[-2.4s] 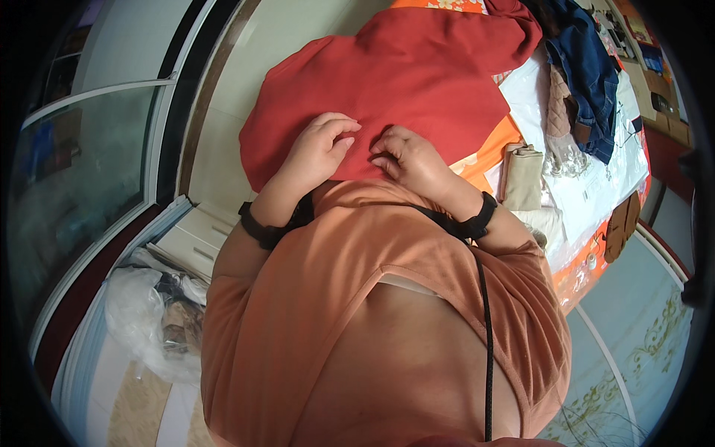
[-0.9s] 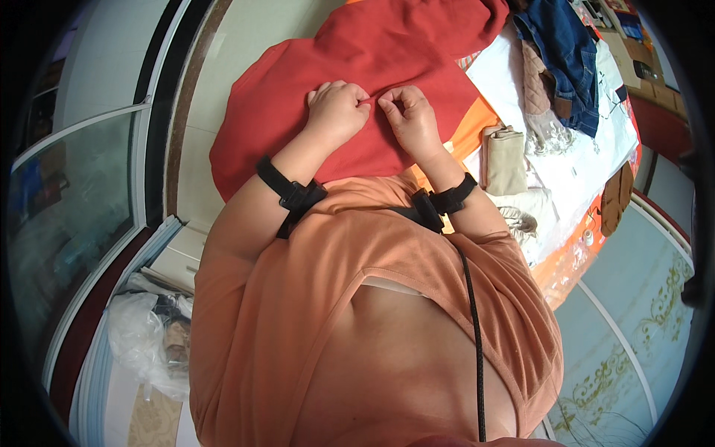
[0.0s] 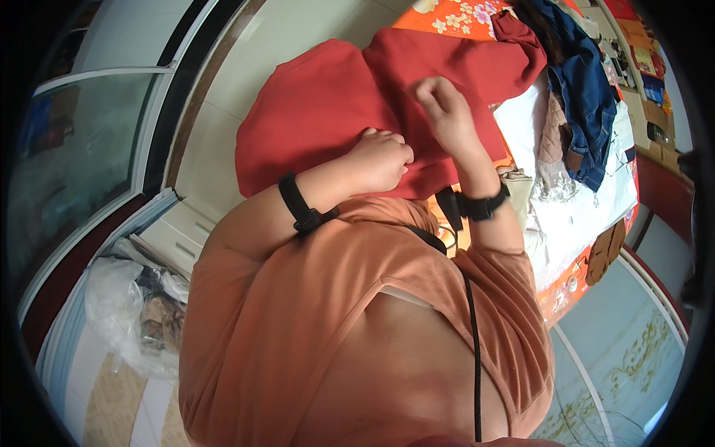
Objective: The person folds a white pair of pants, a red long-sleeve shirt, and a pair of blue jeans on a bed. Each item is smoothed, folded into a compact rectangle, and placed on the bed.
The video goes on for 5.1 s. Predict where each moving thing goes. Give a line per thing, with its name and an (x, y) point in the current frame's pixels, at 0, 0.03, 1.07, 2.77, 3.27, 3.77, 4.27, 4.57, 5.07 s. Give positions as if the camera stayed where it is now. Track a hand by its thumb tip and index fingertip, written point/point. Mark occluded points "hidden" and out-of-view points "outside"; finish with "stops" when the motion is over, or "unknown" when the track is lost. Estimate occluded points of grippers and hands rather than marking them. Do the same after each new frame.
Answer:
red long-sleeve shirt: (363, 106) (361, 106) (359, 114) hidden (336, 172) (343, 161) (340, 100) (334, 29) (317, 47)
left hand: (401, 168)/(404, 161) (401, 168)/(404, 160) (287, 84)/(289, 86) unknown
right hand: (422, 92)/(421, 96) (414, 89)/(414, 94) (414, 113)/(413, 116) unknown

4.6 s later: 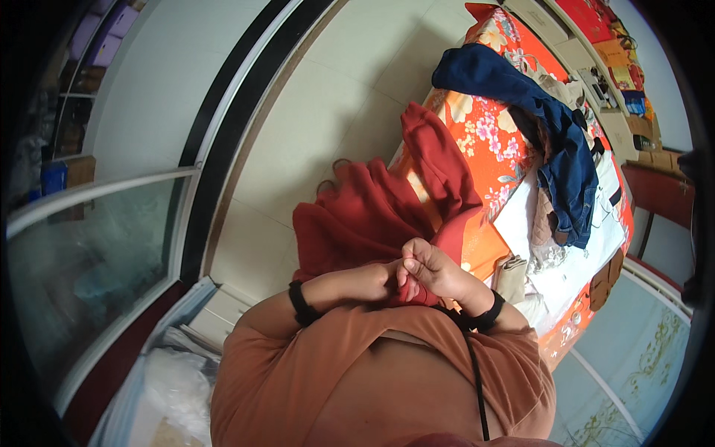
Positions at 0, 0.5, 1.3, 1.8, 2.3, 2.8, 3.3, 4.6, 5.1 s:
red long-sleeve shirt: (380, 212) (360, 207) (388, 245) (399, 282) (398, 286) (396, 286) (386, 293) (369, 283) (387, 287)
left hand: (401, 286)/(410, 277) (385, 283)/(414, 277) (409, 264)/(403, 240) (419, 301)/(418, 294) (418, 304)/(420, 298) (422, 309)/(421, 301) (420, 306)/(424, 299) (296, 280)/(289, 271) (368, 345)/(371, 338)
right hand: (406, 261)/(407, 265) (423, 139)/(423, 136) (422, 269)/(423, 274) (434, 291)/(433, 293) (433, 304)/(429, 302) (437, 295)/(439, 294) (435, 309)/(437, 307) (414, 310)/(414, 311) (424, 266)/(418, 268)

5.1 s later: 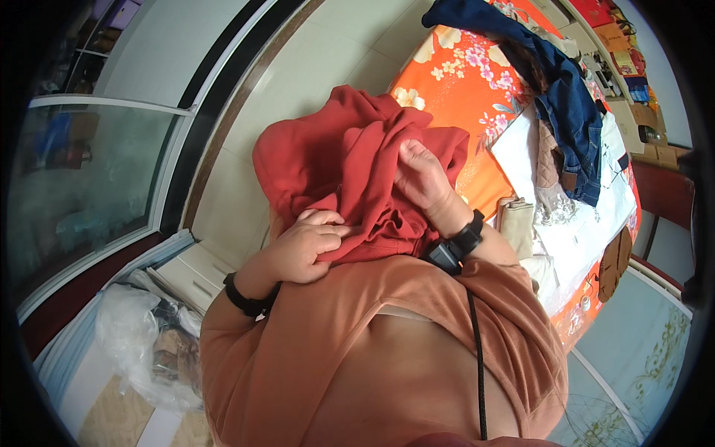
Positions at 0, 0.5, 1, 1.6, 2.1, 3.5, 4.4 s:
red long-sleeve shirt: (355, 168) (358, 163) (381, 172) (364, 71) outside hidden hidden
left hand: (329, 258)/(333, 248) (348, 166)/(348, 141) (359, 188)/(346, 129) (371, 130)/(374, 75) outside unknown
right hand: (402, 144)/(395, 145) (365, 227)/(364, 223) (475, 170)/(472, 171) (387, 100)/(380, 101) outside unknown

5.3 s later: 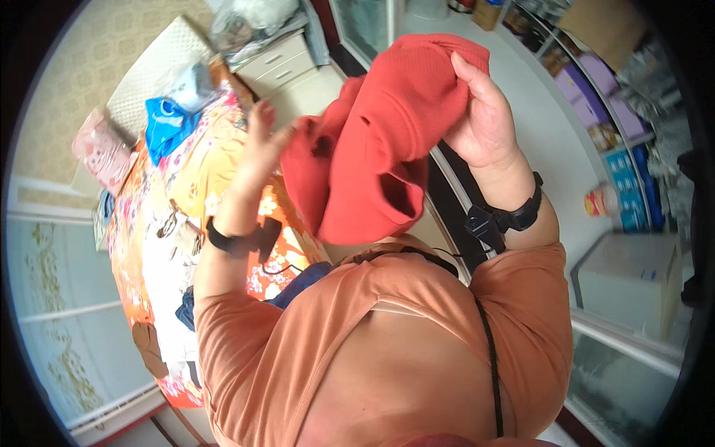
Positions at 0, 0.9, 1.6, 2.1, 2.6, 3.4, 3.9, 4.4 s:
red long-sleeve shirt: (374, 145) outside outside outside (229, 40) (234, 73) (181, 69) (191, 90)
left hand: (290, 119)/(271, 98) (245, 9)/(251, 5) unknown
right hand: (455, 50)/(420, 42) outside outside outside (224, 94)/(236, 100) (176, 75)/(176, 79) (169, 86)/(170, 81) (192, 79)/(207, 80)

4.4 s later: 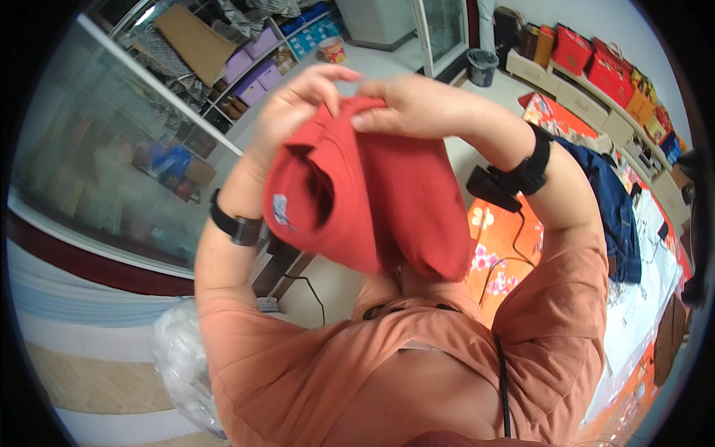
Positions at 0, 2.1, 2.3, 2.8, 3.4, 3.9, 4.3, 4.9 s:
red long-sleeve shirt: (374, 196) (232, 212) (281, 182) (313, 114) (411, 291) (412, 289) (372, 292) (392, 302)
right hand: (354, 129)/(358, 113) (387, 233)/(381, 224) (402, 202)/(402, 197) (526, 88)/(529, 81) (591, 284)/(586, 275) (559, 169)/(540, 149) (374, 315)/(367, 298) (392, 327)/(384, 315)

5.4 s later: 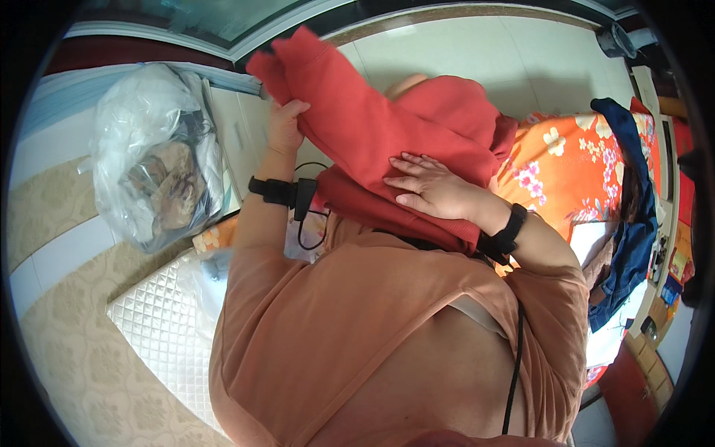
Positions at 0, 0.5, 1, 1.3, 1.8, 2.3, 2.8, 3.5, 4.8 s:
red long-sleeve shirt: (402, 145) (437, 156) (431, 150) (429, 150) (435, 149) (464, 108) (532, 46) (456, 133) (449, 149)
left hand: (303, 103)/(300, 76) (397, 183)/(418, 182) (380, 99)/(381, 94) (412, 95)/(415, 101) (389, 105)/(414, 88) (409, 112)/(412, 98) outside (389, 105)/(400, 115) (414, 136)/(431, 131)
right hand: (400, 200)/(389, 180) (477, 182)/(464, 159) (469, 200)/(461, 176) (470, 201)/(468, 193) (470, 198)/(464, 183) (512, 128)/(497, 129) (590, 70)/(582, 65) (492, 177)/(480, 174) (496, 207)/(496, 167)

